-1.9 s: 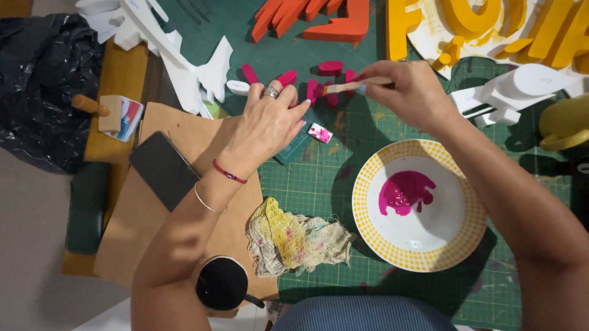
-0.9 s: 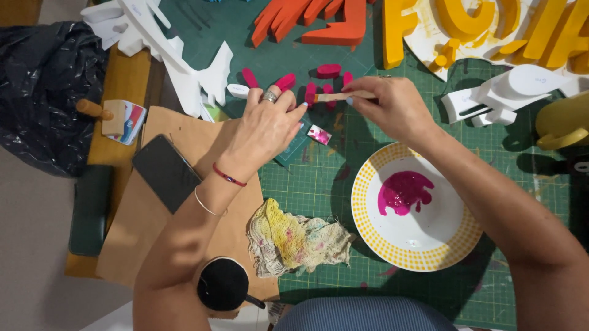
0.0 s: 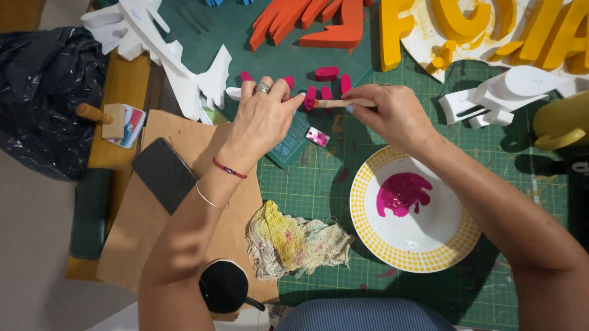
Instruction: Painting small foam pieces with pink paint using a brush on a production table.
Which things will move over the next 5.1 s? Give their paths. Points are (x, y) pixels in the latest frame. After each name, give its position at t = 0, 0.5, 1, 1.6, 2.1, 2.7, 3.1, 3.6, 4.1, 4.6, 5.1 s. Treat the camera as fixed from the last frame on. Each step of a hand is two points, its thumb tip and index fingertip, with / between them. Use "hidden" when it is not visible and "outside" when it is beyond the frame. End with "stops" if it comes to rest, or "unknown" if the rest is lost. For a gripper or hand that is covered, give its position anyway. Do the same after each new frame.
wooden-handled paintbrush: (348, 103) (348, 105) (348, 103) (350, 101) (354, 88) (366, 71) (379, 73) (376, 73) (359, 67) stops
left hand: (289, 109)/(299, 102) (289, 107)/(301, 103) (289, 107)/(298, 104) (288, 107)/(298, 104) (280, 104)/(288, 97) (302, 78)/(309, 69) (332, 75)/(317, 66) (332, 65)/(309, 66) (313, 60)/(305, 71) (316, 76)/(320, 51) (317, 76)/(323, 55)
right hand: (353, 110)/(346, 96) (359, 109)/(350, 97) (361, 108)/(351, 96) (364, 104)/(355, 93) (367, 94)/(359, 86) (375, 72)/(371, 67) (386, 76)/(382, 68) (383, 76)/(379, 69) (363, 67)/(359, 61) (366, 71)/(360, 64) (366, 71)/(361, 65)

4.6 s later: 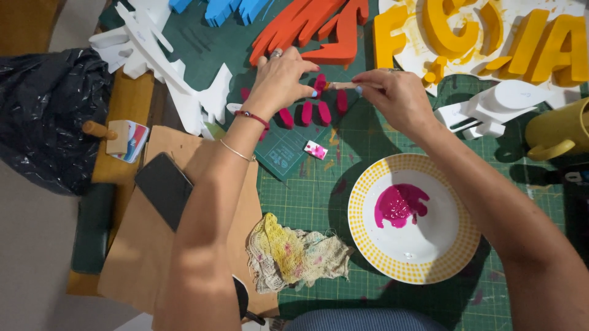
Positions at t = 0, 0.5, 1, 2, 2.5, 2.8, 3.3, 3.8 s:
wooden-handled paintbrush: (354, 85) (355, 86) (352, 81) (354, 76) (357, 76) (351, 74) (352, 82) (351, 82)
right hand: (360, 86)/(355, 80) (360, 86)/(356, 80) (356, 79)/(352, 74) (359, 72)/(360, 71) (365, 69)/(366, 67) (357, 69)/(359, 66) (356, 80)/(356, 76) (353, 80)/(353, 76)

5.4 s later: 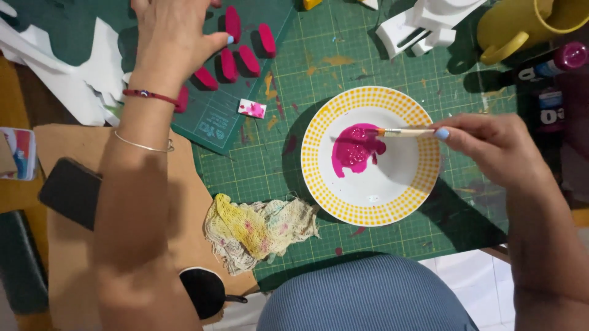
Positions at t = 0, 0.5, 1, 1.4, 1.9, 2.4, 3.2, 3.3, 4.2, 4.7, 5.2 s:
wooden-handled paintbrush: (414, 132) (354, 63) (263, 11) (265, 14) (262, 10) (258, 2) (260, 9) (256, 13) stops
right hand: (441, 134)/(433, 130) (386, 67)/(375, 58) (275, 8)/outside (278, 11)/(270, 1) (273, 6)/outside outside (264, 6)/outside (261, 10)/(256, 2) (270, 20)/(260, 9) (270, 21)/(261, 8) (272, 19)/(261, 3)

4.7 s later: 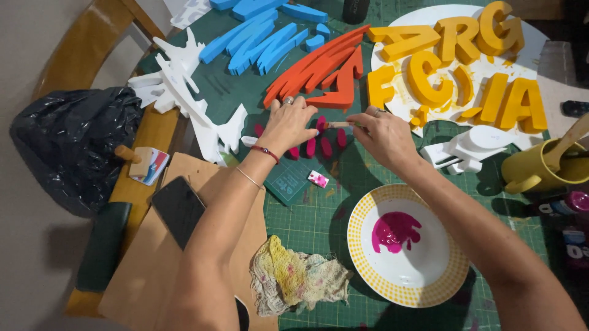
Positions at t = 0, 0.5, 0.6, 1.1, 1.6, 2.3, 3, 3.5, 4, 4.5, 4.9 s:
wooden-handled paintbrush: (346, 124) (347, 122) (347, 119) (348, 127) (350, 129) (348, 131) (342, 138) (346, 127) (354, 119) (355, 122) (351, 123)
right hand: (354, 128)/(349, 120) (356, 127)/(350, 117) (358, 127)/(354, 116) (354, 131)/(351, 124) (356, 129)/(352, 123) (353, 132)/(350, 128) (343, 139)/(348, 141) (347, 128)/(349, 127) (356, 118)/(358, 119) (356, 122)/(360, 122) (353, 127)/(357, 124)

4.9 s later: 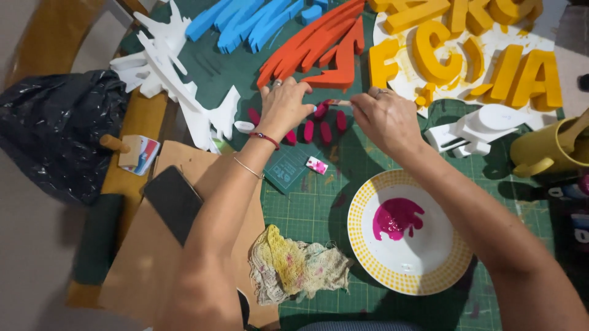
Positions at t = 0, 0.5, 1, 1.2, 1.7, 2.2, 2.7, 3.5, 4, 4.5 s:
wooden-handled paintbrush: (349, 103) (350, 104) (352, 105) (353, 106) (352, 106) (352, 108) (353, 115) (347, 93) stops
left hand: (313, 106)/(309, 92) (306, 106)/(308, 95) (302, 110)/(304, 102) (306, 112)/(308, 104) stops
right hand: (351, 107)/(355, 104) (354, 110)/(357, 105) (355, 111)/(358, 105) (357, 112)/(359, 105) (357, 112)/(357, 107) (357, 115)/(357, 109) (357, 121)/(358, 115) (353, 80)/(358, 87) (358, 85)/(358, 92) (357, 87)/(360, 97)

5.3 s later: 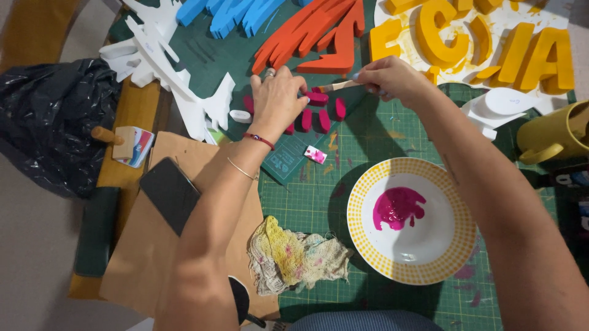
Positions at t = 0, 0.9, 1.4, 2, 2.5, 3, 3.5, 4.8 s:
right hand: (356, 76)/(357, 86) (358, 74)/(360, 84) (363, 73)/(360, 76) (349, 73)/(349, 72) (339, 83)/(335, 80) (344, 87)/(339, 84) (362, 93)/(357, 86) (346, 70)/(352, 80)

